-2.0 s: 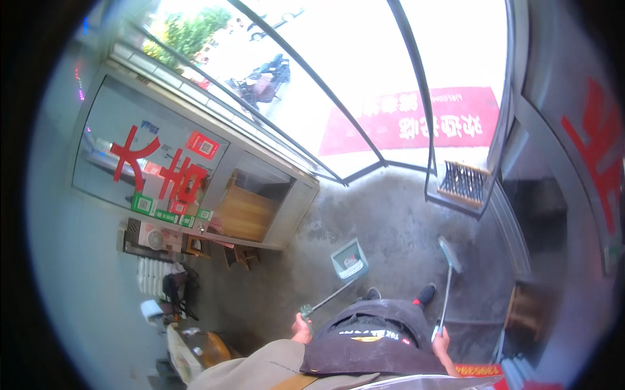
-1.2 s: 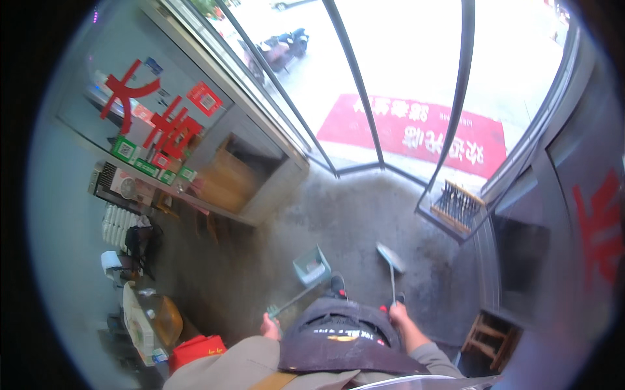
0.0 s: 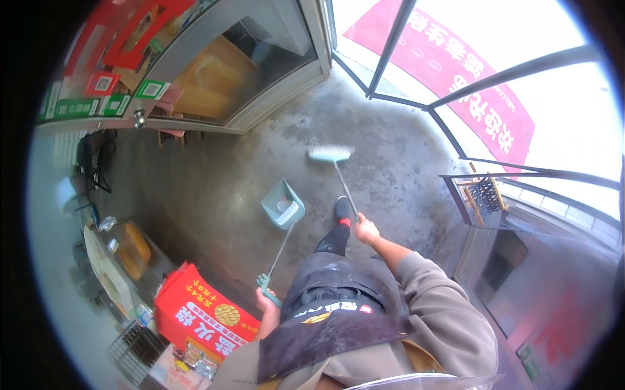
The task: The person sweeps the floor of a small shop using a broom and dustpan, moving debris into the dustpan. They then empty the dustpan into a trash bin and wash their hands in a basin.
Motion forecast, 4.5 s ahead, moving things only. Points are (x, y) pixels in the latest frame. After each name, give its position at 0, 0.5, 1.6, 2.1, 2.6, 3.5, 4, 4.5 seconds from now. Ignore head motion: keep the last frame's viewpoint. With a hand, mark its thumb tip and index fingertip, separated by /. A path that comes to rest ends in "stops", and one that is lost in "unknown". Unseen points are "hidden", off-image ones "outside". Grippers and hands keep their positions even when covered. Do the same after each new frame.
broom with pale green head: (342, 177) (327, 122) (392, 219) (399, 281) (416, 277) (397, 301) (339, 304) (357, 317)
green long-handled dustpan: (283, 206) (277, 233) (291, 227) (305, 245) (312, 264) (272, 287) (259, 297) (266, 297)
left hand: (257, 287)/(265, 288) (275, 314)/(282, 312) (263, 295)/(270, 297) (263, 298)/(269, 301) (258, 310)/(264, 312) (234, 325)/(238, 326) stops
right hand: (357, 223)/(361, 213) (342, 162)/(345, 152) (415, 262)/(414, 251) (399, 321)/(403, 312) (395, 295)/(396, 293) (381, 311)/(379, 310) (332, 319)/(329, 320) (339, 326)/(335, 326)

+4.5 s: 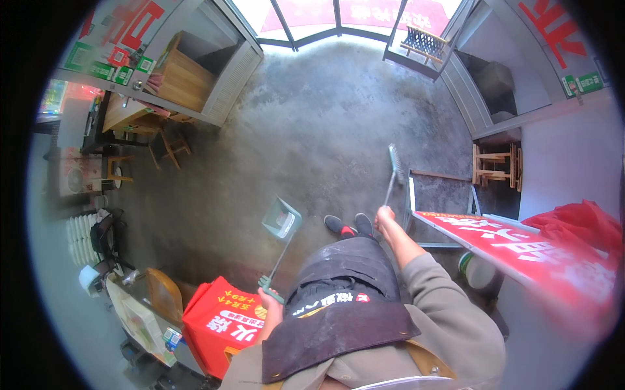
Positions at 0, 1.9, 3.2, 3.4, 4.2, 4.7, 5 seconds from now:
broom with pale green head: (393, 180) (328, 234) (298, 237) (299, 249) (311, 215) (315, 242) (320, 205)
green long-handled dustpan: (282, 220) (249, 246) (248, 261) (247, 263) (262, 273) (263, 268) (261, 266)
left hand: (258, 286)/(267, 289) (239, 314)/(244, 315) (246, 326)/(253, 324) (250, 329)/(257, 325) (285, 341)/(290, 334) stops
right hand: (383, 209)/(378, 212) (326, 249)/(323, 252) (306, 265)/(302, 272) (321, 274)/(321, 280) (342, 225)/(342, 227) (337, 234)/(340, 233) (346, 207)/(349, 209)

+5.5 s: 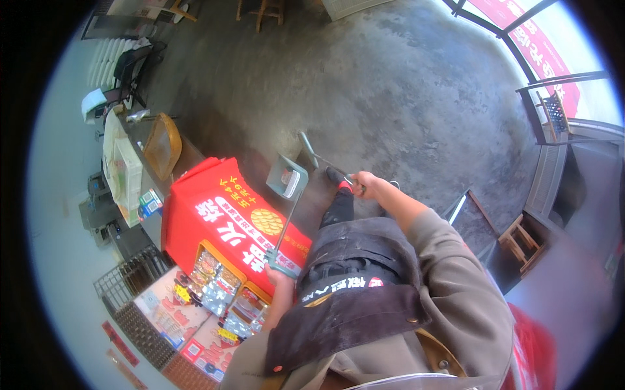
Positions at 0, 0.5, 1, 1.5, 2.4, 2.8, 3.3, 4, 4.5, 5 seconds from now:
broom with pale green head: (325, 162) (382, 147) (325, 77) (383, 66) (455, 78) (456, 113) (394, 123) (410, 119) (371, 149) (347, 192)
green long-handled dustpan: (287, 178) (264, 150) (280, 109) (291, 68) (418, 22) (444, 38) (454, 70) (449, 62) (432, 84) (412, 115)
left hand: (265, 261)/(273, 251) (234, 216)/(243, 216) (225, 179)/(231, 182) (224, 126)/(233, 129) outside/(326, 2) outside outside outside (411, 15)/(400, 8) (423, 57)/(420, 50)
right hand: (352, 177)/(356, 182) (394, 179)/(394, 185) (347, 105)/(347, 111) (391, 97)/(393, 98) (428, 107)/(425, 105) (428, 118)/(428, 119) (348, 109)/(350, 115) (374, 117)/(373, 113) (294, 126)/(300, 134) (324, 173)/(325, 180)

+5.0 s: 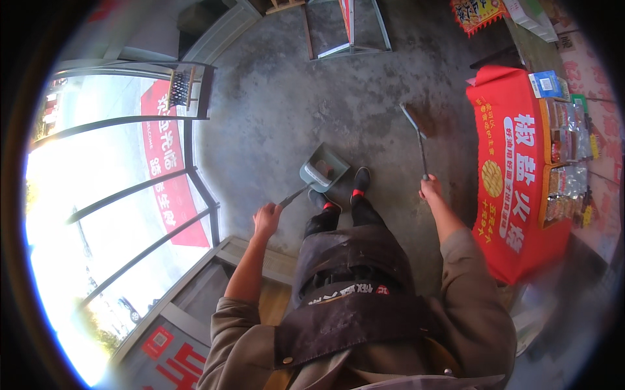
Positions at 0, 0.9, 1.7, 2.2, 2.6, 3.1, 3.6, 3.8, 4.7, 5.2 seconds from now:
broom with pale green head: (422, 148) (369, 174) (349, 187) (363, 182) (322, 201) (320, 193) (323, 161) (342, 152) (354, 242) (329, 278)
green long-handled dustpan: (324, 168) (310, 179) (294, 195) (286, 210) (285, 210) (280, 218) (274, 240) (283, 244) (355, 325) (383, 339)
left hand: (280, 207)/(277, 212) (278, 222)/(274, 225) (261, 236)/(257, 240) (253, 246)/(250, 250) (254, 254)/(251, 256) (259, 259)/(258, 261) (271, 275)/(273, 276) (299, 291)/(302, 291) (407, 337)/(410, 335) (438, 334)/(440, 329)
right hand: (425, 179)/(428, 172) (388, 222)/(389, 215) (370, 227)/(370, 220) (358, 215)/(356, 219) (339, 229)/(337, 231) (326, 218)/(328, 228) (349, 197)/(350, 188) (359, 187)/(361, 182) (355, 265)/(358, 266) (314, 300)/(318, 304)

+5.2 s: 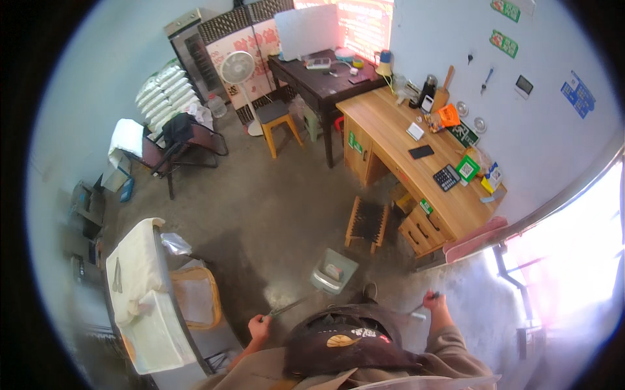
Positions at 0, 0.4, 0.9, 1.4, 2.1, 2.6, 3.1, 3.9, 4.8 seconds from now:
broom with pale green head: (422, 308) (417, 266) (389, 229) stops
green long-handled dustpan: (334, 272) (311, 238) (287, 214) (275, 202) (278, 174) (306, 182) (320, 190) (319, 194) (364, 181)
black smartphone: (421, 152) (421, 152) (421, 152) (420, 168) (396, 107) stops
cardboard sheet with yellow tape: hidden hidden hidden hidden hidden (394, 186) (394, 186) (386, 192) (404, 211)
left hand: (268, 317)/(266, 320) (266, 299)/(270, 306) (267, 295)/(274, 296) (262, 249)/(269, 253) (247, 226)/(252, 231) (264, 238)/(269, 242) (260, 251)/(264, 252) (263, 255)/(269, 257) (277, 216)/(275, 221)
right hand: (438, 292)/(434, 290) (442, 245)/(437, 240) (425, 155)/(432, 164) (410, 158)/(411, 162) (379, 127)/(378, 129) (384, 205)/(385, 206) (402, 211)/(400, 214) (386, 221)/(382, 222) (413, 253)/(410, 252)

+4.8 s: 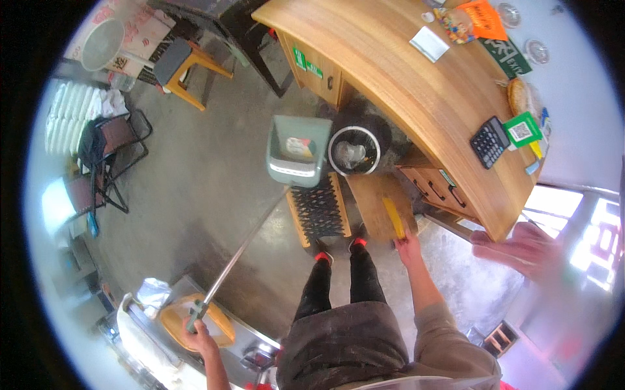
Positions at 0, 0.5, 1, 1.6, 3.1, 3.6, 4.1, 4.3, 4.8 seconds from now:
broom with pale green head: (367, 194) (367, 194) (367, 194) (367, 194) (367, 194) (367, 194) (367, 194) (349, 177) (368, 186)
green long-handled dustpan: (298, 151) (371, 169) (368, 159) (365, 160) (253, 223) (273, 243) (274, 230) stops
cardboard sheet with yellow tape: (383, 205) (387, 266) (380, 263) (373, 263) (356, 150) (370, 123) (396, 125) stops
black trash bin with white rim: (354, 150) (354, 150) (354, 150) (354, 150) (354, 150) (355, 131) (381, 116) stops
left hand: (195, 319)/(198, 321) (197, 266)/(207, 280) (229, 262)/(237, 275) (231, 266)/(239, 278) (224, 354)/(240, 356) (251, 352)/(262, 345) (245, 340)/(259, 340) (248, 342)/(257, 343) (241, 340)/(254, 343)
right hand: (408, 230)/(404, 228) (403, 283)/(400, 281) (396, 281)/(394, 279) (392, 279)/(390, 276) (372, 175)/(372, 175) (394, 141)/(393, 141) (380, 164)/(375, 167) (360, 185)/(355, 187) (381, 190)/(374, 188)

